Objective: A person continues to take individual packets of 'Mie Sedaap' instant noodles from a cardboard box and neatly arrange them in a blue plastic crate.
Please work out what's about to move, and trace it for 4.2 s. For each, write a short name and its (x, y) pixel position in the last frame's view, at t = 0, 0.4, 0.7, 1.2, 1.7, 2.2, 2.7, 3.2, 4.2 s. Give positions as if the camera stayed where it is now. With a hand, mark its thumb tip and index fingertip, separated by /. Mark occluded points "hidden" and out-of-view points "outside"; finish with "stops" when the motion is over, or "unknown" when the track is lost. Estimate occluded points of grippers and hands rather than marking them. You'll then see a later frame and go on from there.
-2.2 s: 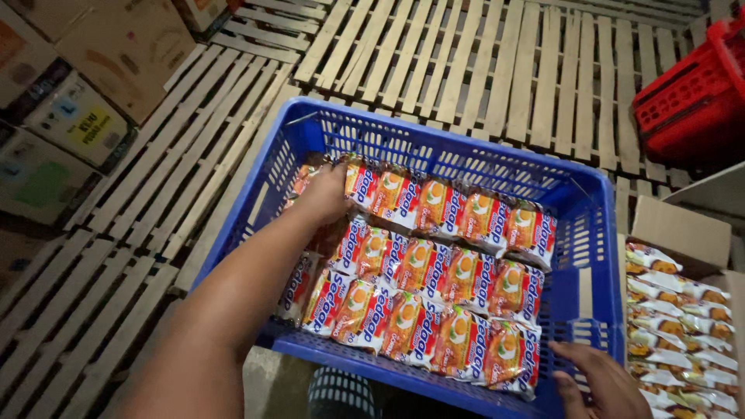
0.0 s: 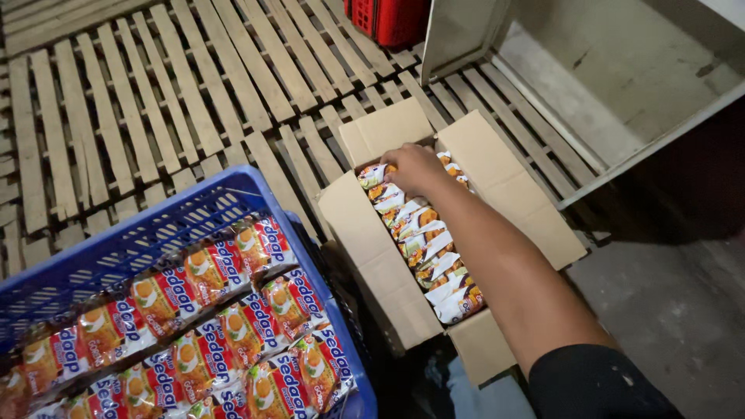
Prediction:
Mie Sedaap noodle packet: (377, 176) (397, 171) (393, 291) outside outside outside outside (1, 379) outside
right hand: (389, 183)/(386, 172) (427, 160)/(424, 158) (445, 282)/(455, 288) outside outside/(292, 409) outside/(296, 407) (353, 386)/(342, 370) (351, 394)/(342, 384) outside

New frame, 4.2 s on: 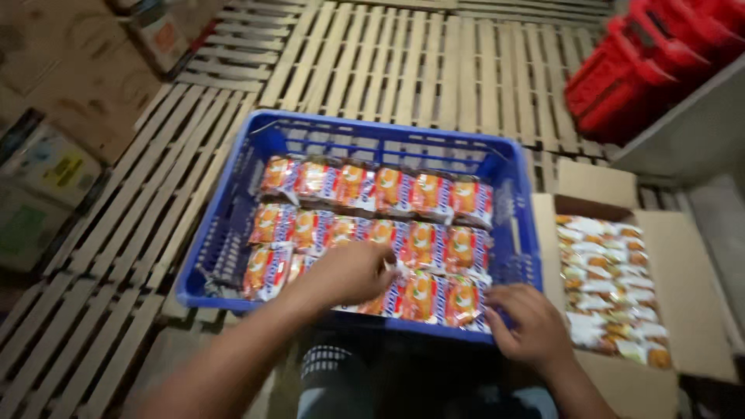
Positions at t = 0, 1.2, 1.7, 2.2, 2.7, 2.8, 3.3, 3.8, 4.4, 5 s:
Mie Sedaap noodle packet: hidden (563, 223) (574, 210) (606, 239) (490, 276) (483, 275) (458, 274) (411, 226) (473, 241) (474, 241)
right hand: (488, 315)/(485, 308) (577, 225)/(571, 221) (588, 211)/(583, 217) (657, 245)/(626, 242) (506, 348)/(500, 327) (504, 345)/(493, 327) (471, 330)/(482, 302) (485, 328)/(478, 312) (493, 315)/(490, 307) (493, 317)/(490, 308)

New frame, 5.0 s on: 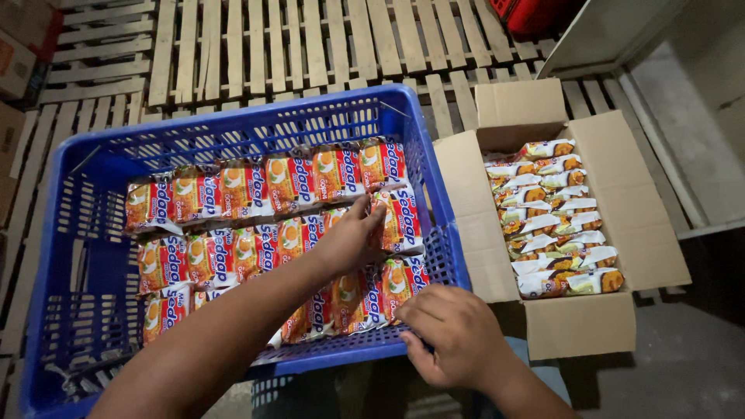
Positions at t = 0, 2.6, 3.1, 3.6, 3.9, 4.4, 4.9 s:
Mie Sedaap noodle packet: hidden (555, 217) (397, 307) (278, 246) (318, 235) (342, 231) (347, 226)
left hand: (384, 266)/(386, 210) (346, 321)/(337, 307) (380, 342)/(355, 284) (274, 270)/(258, 236) (296, 251)/(295, 228) (334, 264)/(326, 219) (340, 261)/(341, 217)
right hand: (404, 338)/(401, 324) (593, 247)/(601, 228) (436, 388)/(437, 378) (404, 335)/(412, 325) (403, 337)/(411, 328) (404, 333)/(413, 331) (404, 330)/(414, 327)

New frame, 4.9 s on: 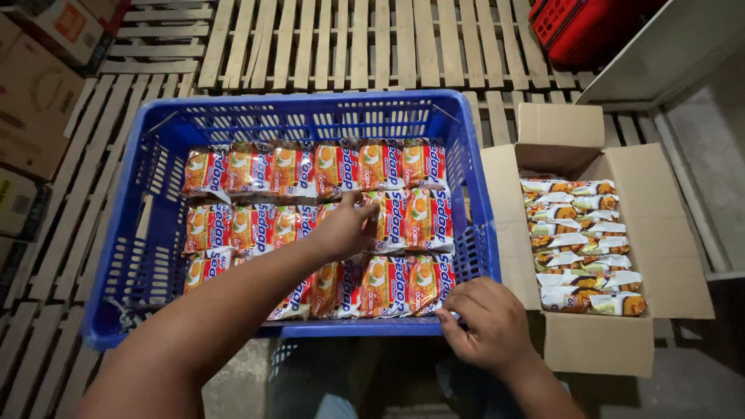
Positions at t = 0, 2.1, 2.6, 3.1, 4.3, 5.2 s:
Mie Sedaap noodle packet: hidden (576, 191) (583, 185) (602, 217) (304, 246) (333, 220)
right hand: (439, 315)/(447, 315) (582, 195)/(580, 183) (597, 196)/(593, 181) (656, 261)/(659, 243) (443, 313)/(453, 288) (437, 304)/(440, 288)

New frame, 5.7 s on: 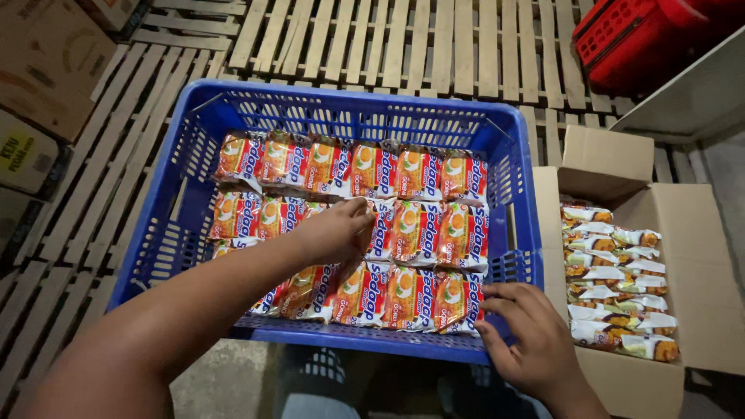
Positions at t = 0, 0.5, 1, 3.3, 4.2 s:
Mie Sedaap noodle packet: hidden hidden hidden (670, 215) (299, 268)
left hand: (357, 263)/(377, 221) (363, 264)/(378, 213) (452, 341)/(433, 338) (411, 315)/(406, 306) (285, 291)/(271, 241)
right hand: (480, 331)/(485, 311) (481, 325)/(485, 313) (495, 336)/(495, 329) (706, 235)/(688, 239) (482, 348)/(479, 321)

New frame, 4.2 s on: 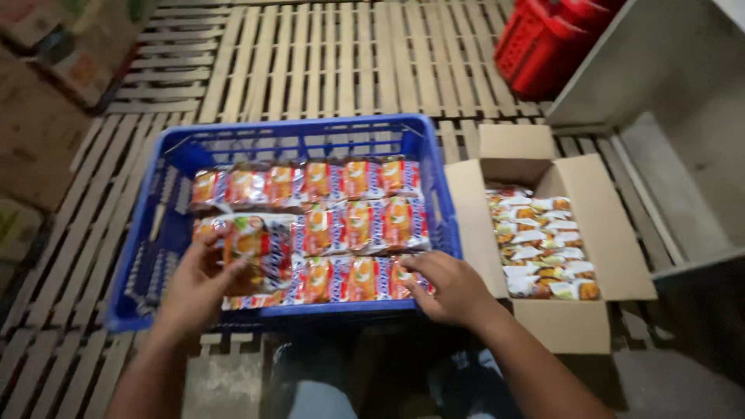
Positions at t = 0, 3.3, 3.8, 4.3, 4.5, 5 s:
Mie Sedaap noodle packet: (256, 250) (287, 233) stops
Mie Sedaap noodle packet: hidden (525, 187) (490, 244) (413, 248) (284, 227) (187, 228)
right hand: (408, 290)/(403, 269) (543, 206)/(533, 189) (495, 278)/(517, 276) (435, 268)/(444, 244) (409, 281)/(405, 258) (413, 291)/(411, 270)

